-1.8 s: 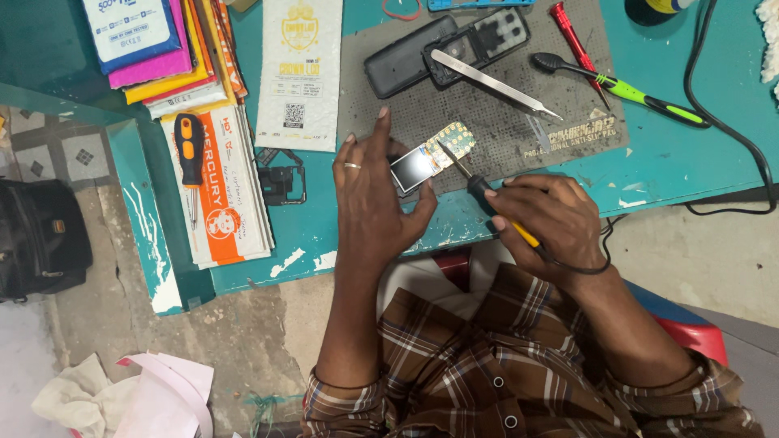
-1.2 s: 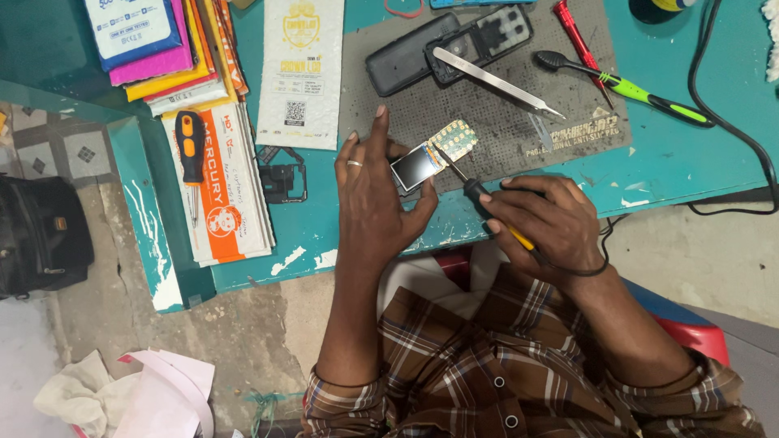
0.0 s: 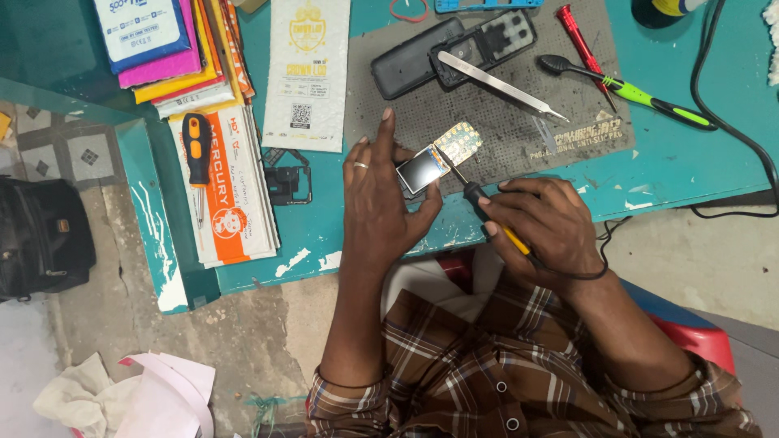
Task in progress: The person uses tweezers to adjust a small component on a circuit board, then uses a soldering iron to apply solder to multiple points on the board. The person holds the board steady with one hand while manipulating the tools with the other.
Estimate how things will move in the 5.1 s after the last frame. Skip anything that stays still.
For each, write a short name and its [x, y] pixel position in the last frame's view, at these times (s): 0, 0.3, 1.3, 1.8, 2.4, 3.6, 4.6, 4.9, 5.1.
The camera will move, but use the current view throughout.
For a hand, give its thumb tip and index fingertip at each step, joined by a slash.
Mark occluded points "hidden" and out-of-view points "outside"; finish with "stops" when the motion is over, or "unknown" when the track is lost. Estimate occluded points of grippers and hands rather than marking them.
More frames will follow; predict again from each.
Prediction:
yellow-handled soldering iron: [494, 217] [494, 217] [492, 215] [491, 216] [494, 216] [501, 209] [513, 206] [507, 209] [504, 209]
right hand: [488, 224]/[483, 205] [487, 224]/[482, 204] [487, 224]/[481, 204] [486, 224]/[481, 205] [489, 223]/[485, 203] [501, 215]/[499, 200] [513, 211]/[512, 195] [505, 213]/[500, 199] [501, 213]/[497, 201]

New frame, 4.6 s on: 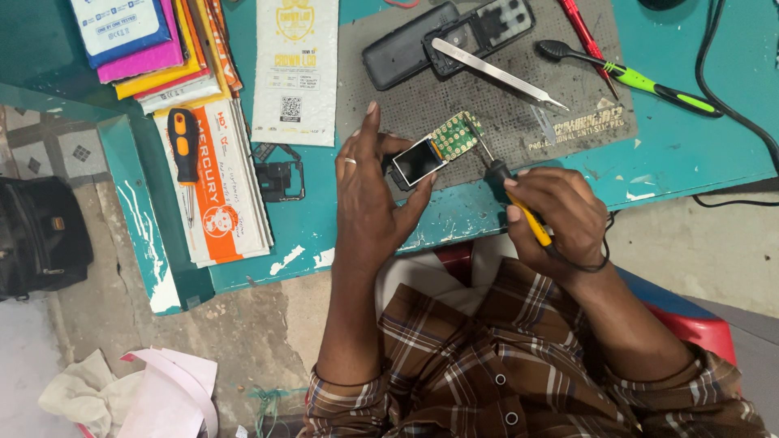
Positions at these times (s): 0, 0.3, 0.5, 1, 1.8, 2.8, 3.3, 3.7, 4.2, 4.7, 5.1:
yellow-handled soldering iron: [512, 197] [506, 200] [503, 200] [506, 197] [543, 183] [552, 184] [599, 173] [572, 162] [567, 163] stops
phone circuit board with screen: [436, 151] [437, 151] [436, 151] [436, 151] [443, 146] [438, 140] [437, 150] [444, 155] [447, 155] stops
left hand: [433, 171]/[370, 104] [433, 173]/[371, 104] [431, 172]/[369, 103] [431, 173]/[366, 103] [449, 177]/[425, 117] [476, 185]/[450, 120] [444, 174]/[408, 77] [451, 179]/[408, 82] [456, 177]/[412, 82] [460, 177]/[413, 84] [462, 178]/[419, 90]
right hand: [512, 202]/[511, 186] [504, 204]/[498, 190] [500, 204]/[495, 192] [505, 201]/[502, 191] [539, 186]/[542, 172] [554, 193]/[560, 161] [599, 165]/[588, 166] [557, 152]/[561, 157] [553, 154]/[556, 158] [550, 158]/[553, 154] [550, 159]/[553, 157]

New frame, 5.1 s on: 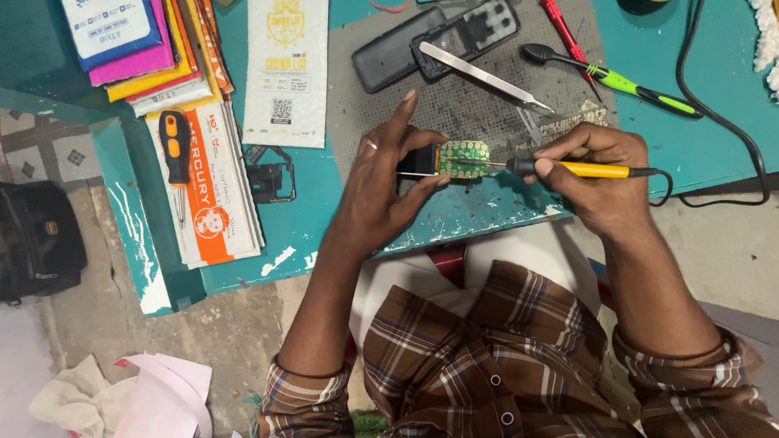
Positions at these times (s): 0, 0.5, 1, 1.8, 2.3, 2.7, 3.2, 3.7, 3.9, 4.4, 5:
yellow-handled soldering iron: [555, 168] [557, 168] [559, 168] [557, 158] [568, 152] [566, 154] [564, 153] [567, 159] [575, 159] [579, 155] [572, 159]
left hand: [453, 180]/[408, 93] [454, 182]/[412, 95] [452, 182]/[411, 97] [455, 176]/[419, 93] [462, 174]/[427, 90] [462, 175]/[427, 90] [460, 174]/[422, 89] [456, 177]/[414, 88] [457, 178]/[412, 87] [459, 184]/[420, 92] [461, 186]/[424, 97]
right hand: [539, 161]/[543, 159] [542, 159]/[547, 157] [543, 162]/[547, 160] [541, 154]/[544, 150] [553, 148]/[554, 144] [550, 150]/[553, 147] [550, 149]/[553, 145] [551, 152]/[556, 149] [558, 148]/[563, 147] [561, 144]/[566, 141] [553, 153]/[564, 143]

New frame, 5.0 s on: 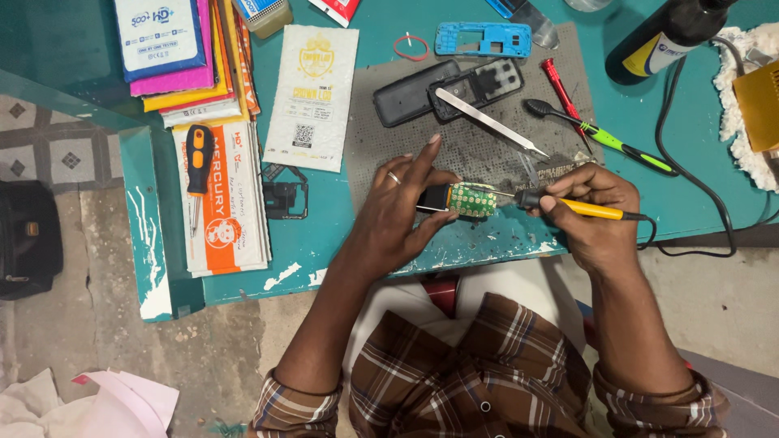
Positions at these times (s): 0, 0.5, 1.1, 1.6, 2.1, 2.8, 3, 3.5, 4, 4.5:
yellow-handled soldering iron: [561, 204] [560, 204] [558, 204] [576, 203] [559, 215] [557, 216] [555, 218] [553, 218] [545, 214] [545, 212]
left hand: [459, 220]/[432, 136] [459, 219]/[431, 136] [459, 218]/[430, 135] [455, 216]/[421, 131] [456, 215]/[412, 129] [456, 216]/[419, 131] stops
right hand: [544, 197]/[554, 189] [543, 198]/[553, 190] [541, 199]/[553, 190] [558, 194]/[567, 188] [542, 212]/[553, 204] [540, 216]/[550, 205] [540, 218]/[550, 207] [536, 221]/[548, 209] [531, 218]/[541, 205] [532, 216]/[541, 203]

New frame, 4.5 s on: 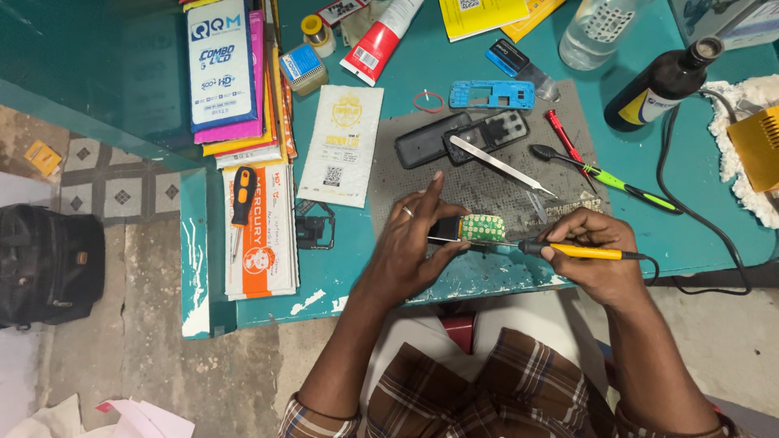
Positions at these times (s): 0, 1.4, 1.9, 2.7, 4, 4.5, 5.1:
yellow-handled soldering iron: [560, 249] [558, 249] [562, 252] [566, 250] [575, 245] [571, 244] [595, 225]
phone circuit board with screen: [465, 227] [463, 228] [464, 229] [464, 233] [465, 234] [463, 232] [436, 216]
left hand: [470, 249]/[436, 171] [469, 248]/[435, 171] [468, 250]/[433, 173] [470, 252]/[434, 177] [471, 255]/[437, 177] [469, 253]/[434, 175] [491, 257]/[457, 199]
right hand: [547, 254]/[555, 241] [543, 252]/[553, 242] [548, 253]/[558, 242] [550, 248]/[559, 241] [557, 241]/[566, 230] [556, 238]/[563, 227] [588, 214]/[587, 204]

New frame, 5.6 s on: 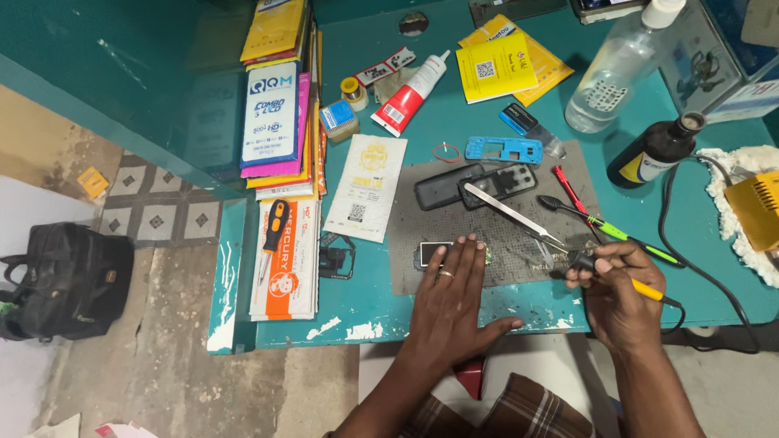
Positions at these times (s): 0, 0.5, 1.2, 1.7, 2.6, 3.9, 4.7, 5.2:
left hand: [523, 322]/[475, 245] [526, 329]/[487, 246] [527, 330]/[485, 250] [527, 333]/[488, 249] stops

